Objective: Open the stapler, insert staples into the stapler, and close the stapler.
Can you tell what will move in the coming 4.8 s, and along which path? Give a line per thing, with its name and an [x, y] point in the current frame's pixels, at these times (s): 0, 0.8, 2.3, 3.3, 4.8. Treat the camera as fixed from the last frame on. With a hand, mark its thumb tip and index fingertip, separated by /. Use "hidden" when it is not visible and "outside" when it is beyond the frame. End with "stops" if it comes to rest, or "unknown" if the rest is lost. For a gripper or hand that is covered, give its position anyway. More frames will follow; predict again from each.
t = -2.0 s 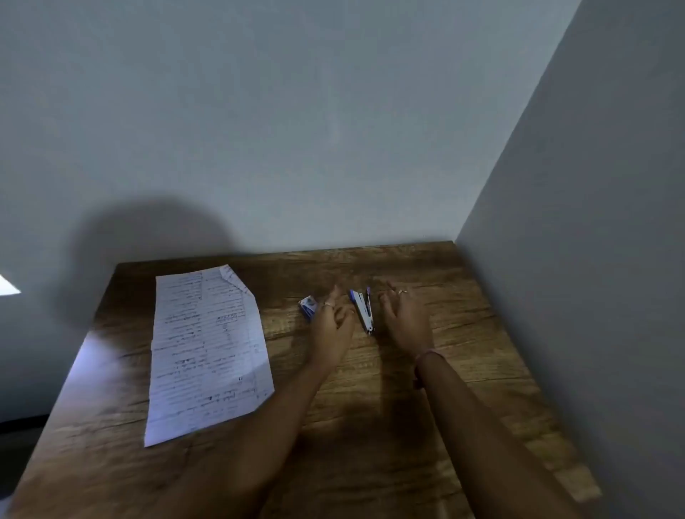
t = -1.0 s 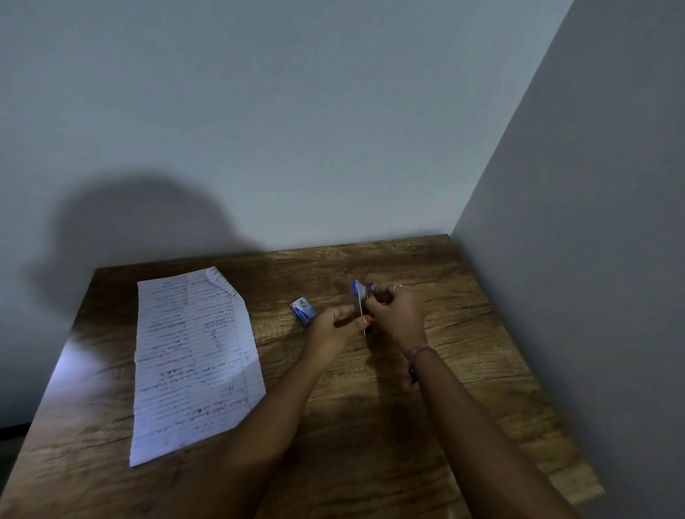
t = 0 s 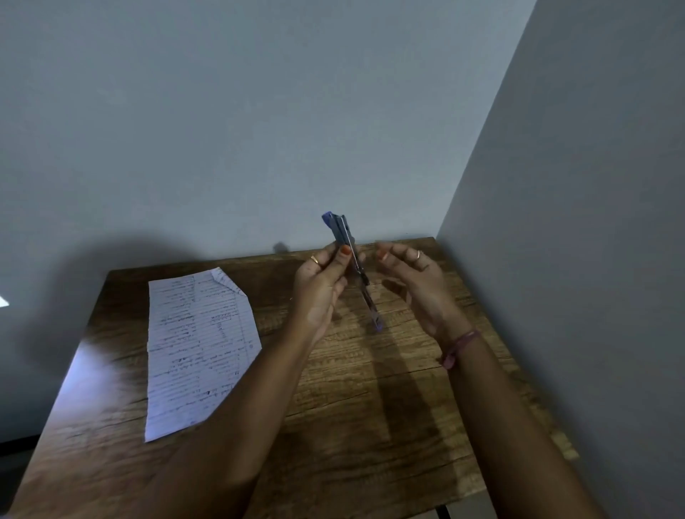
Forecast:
silver and blue stapler: [356, 268] [355, 271] [368, 307] [366, 313] [362, 324]
left hand: [347, 252]/[354, 241] [360, 240]/[362, 228] [366, 293]/[381, 294] [370, 301]/[378, 306] [365, 310]/[374, 313]
right hand: [378, 260]/[376, 246] [360, 248]/[364, 244] [384, 262]/[380, 247] [380, 284]/[374, 279] [403, 279]/[385, 270]

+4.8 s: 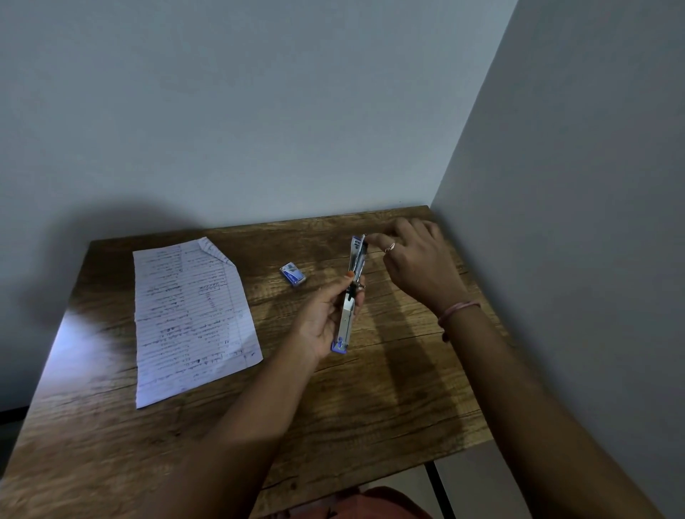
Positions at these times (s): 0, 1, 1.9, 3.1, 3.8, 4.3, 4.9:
silver and blue stapler: [351, 291] [347, 295] [347, 296] [355, 290] [329, 294] [318, 307] [336, 317]
left hand: [355, 278]/[364, 280] [352, 282]/[359, 284] [343, 298]/[349, 290] [341, 298]/[348, 280] [330, 289]/[336, 286] [315, 299]/[328, 304] [336, 314]/[344, 312]
right hand: [393, 245]/[375, 236] [390, 256]/[370, 246] [375, 285]/[359, 285] [363, 300]/[348, 296] [363, 293]/[346, 290] [367, 294]/[361, 285] [342, 308]/[340, 304]

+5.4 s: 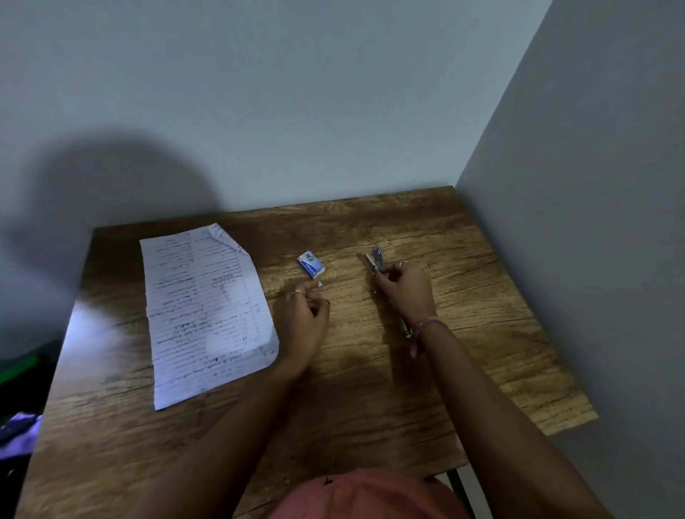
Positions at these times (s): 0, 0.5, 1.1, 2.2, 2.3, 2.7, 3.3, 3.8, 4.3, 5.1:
small blue staple box: [310, 264] [310, 264] [310, 264] [310, 264] [310, 264] [310, 264] [311, 263] [329, 286] [330, 289] [326, 285]
left hand: [323, 298]/[317, 282] [319, 296]/[312, 282] [316, 295]/[310, 281] [314, 293]/[308, 280] [313, 290]/[306, 277] [290, 269]/[284, 256] [320, 274]/[297, 260] [330, 303]/[325, 271] [329, 305]/[326, 272] [319, 272]/[317, 268]
right hand: [376, 275]/[378, 272] [378, 272]/[377, 271] [384, 252]/[386, 253] [401, 266]/[403, 266] [406, 253]/[406, 259] [313, 285]/[323, 279] [359, 291]/[364, 290] [330, 283]/[331, 270] [332, 287]/[334, 277] [332, 272]/[333, 265]

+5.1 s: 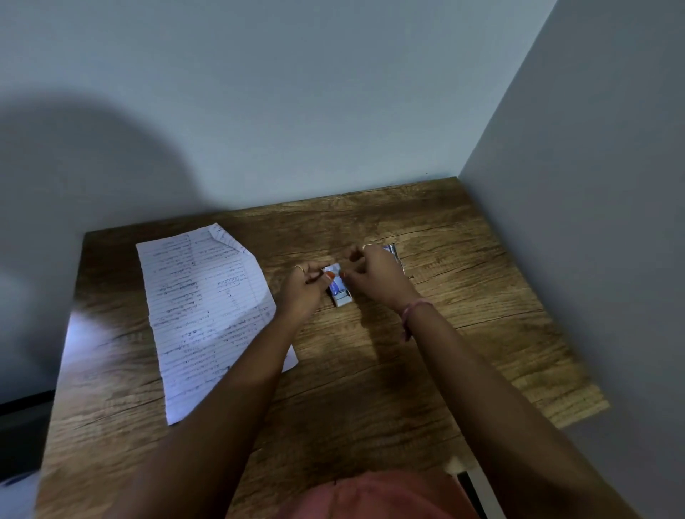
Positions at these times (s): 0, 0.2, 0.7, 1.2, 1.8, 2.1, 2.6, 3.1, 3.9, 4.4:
right hand: [343, 272]/[343, 264] [333, 299]/[353, 280] [342, 305]/[353, 285] [348, 286]/[355, 287] [390, 298]/[393, 300] [386, 283]/[389, 285] [351, 282]/[351, 277] [350, 310]/[354, 280] [349, 289]/[352, 275] [400, 321]/[394, 310]

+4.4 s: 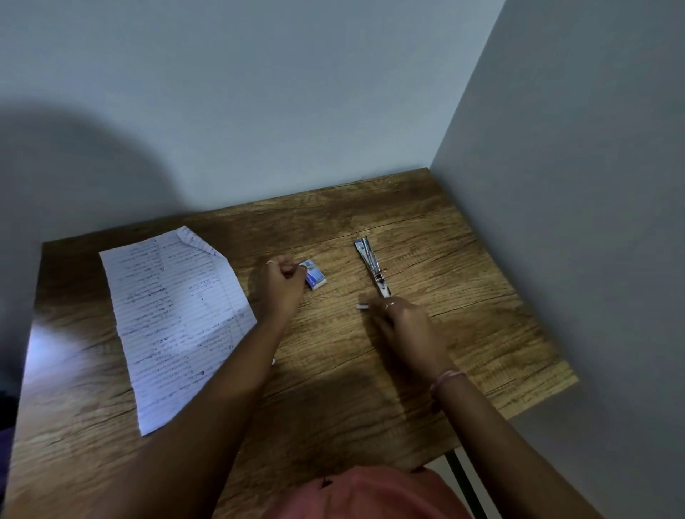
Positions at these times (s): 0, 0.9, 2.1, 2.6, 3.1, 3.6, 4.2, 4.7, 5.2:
silver and blue stapler: [378, 276] [382, 281] [402, 266] [405, 234] [410, 193] [394, 172] stops
small blue staple box: [312, 275] [334, 284] stops
longer strip of staples: [363, 306] [435, 295] [456, 237] [438, 207] [442, 179] [429, 162] [423, 168] hidden hidden
left hand: [299, 265]/[290, 255] [380, 279]/[375, 269] [404, 275]/[413, 251] [413, 245]/[415, 220] [382, 178]/[407, 173] [408, 185]/[399, 175] [409, 177]/[402, 156] [408, 177]/[398, 163] [399, 182]/[400, 153]
right hand: [375, 314]/[369, 302] [435, 304]/[433, 293] [460, 241]/[468, 226] [449, 213]/[440, 198] [453, 186]/[448, 168] [442, 169]/[435, 150] [442, 170]/[432, 153] [451, 189]/[449, 145] [463, 174]/[416, 169]

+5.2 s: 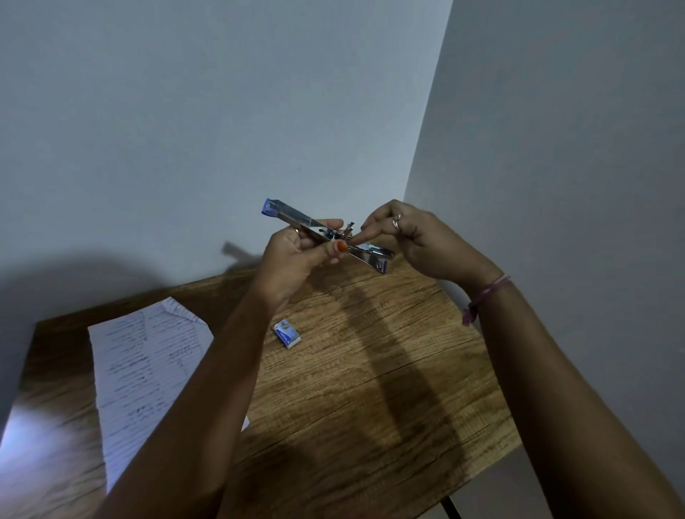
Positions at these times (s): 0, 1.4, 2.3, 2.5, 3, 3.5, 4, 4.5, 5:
silver and blue stapler: [332, 237] [327, 236] [343, 262] [353, 273] [362, 277] [354, 274] [353, 280] [348, 266] [341, 270]
left hand: [343, 246]/[342, 223] [333, 244]/[336, 224] [341, 260]/[336, 232] [345, 272]/[347, 247] [363, 314]/[374, 296] [361, 302]/[364, 297] [366, 295]/[366, 295] [360, 287]/[360, 284] [351, 289]/[351, 282]
right hand: [397, 236]/[353, 235] [409, 240]/[364, 242] [363, 305]/[359, 235] [356, 304]/[363, 235] [378, 257]/[336, 267] [358, 249]/[335, 260] [348, 251]/[334, 267] [359, 235]/[321, 258] [341, 253]/[320, 261]

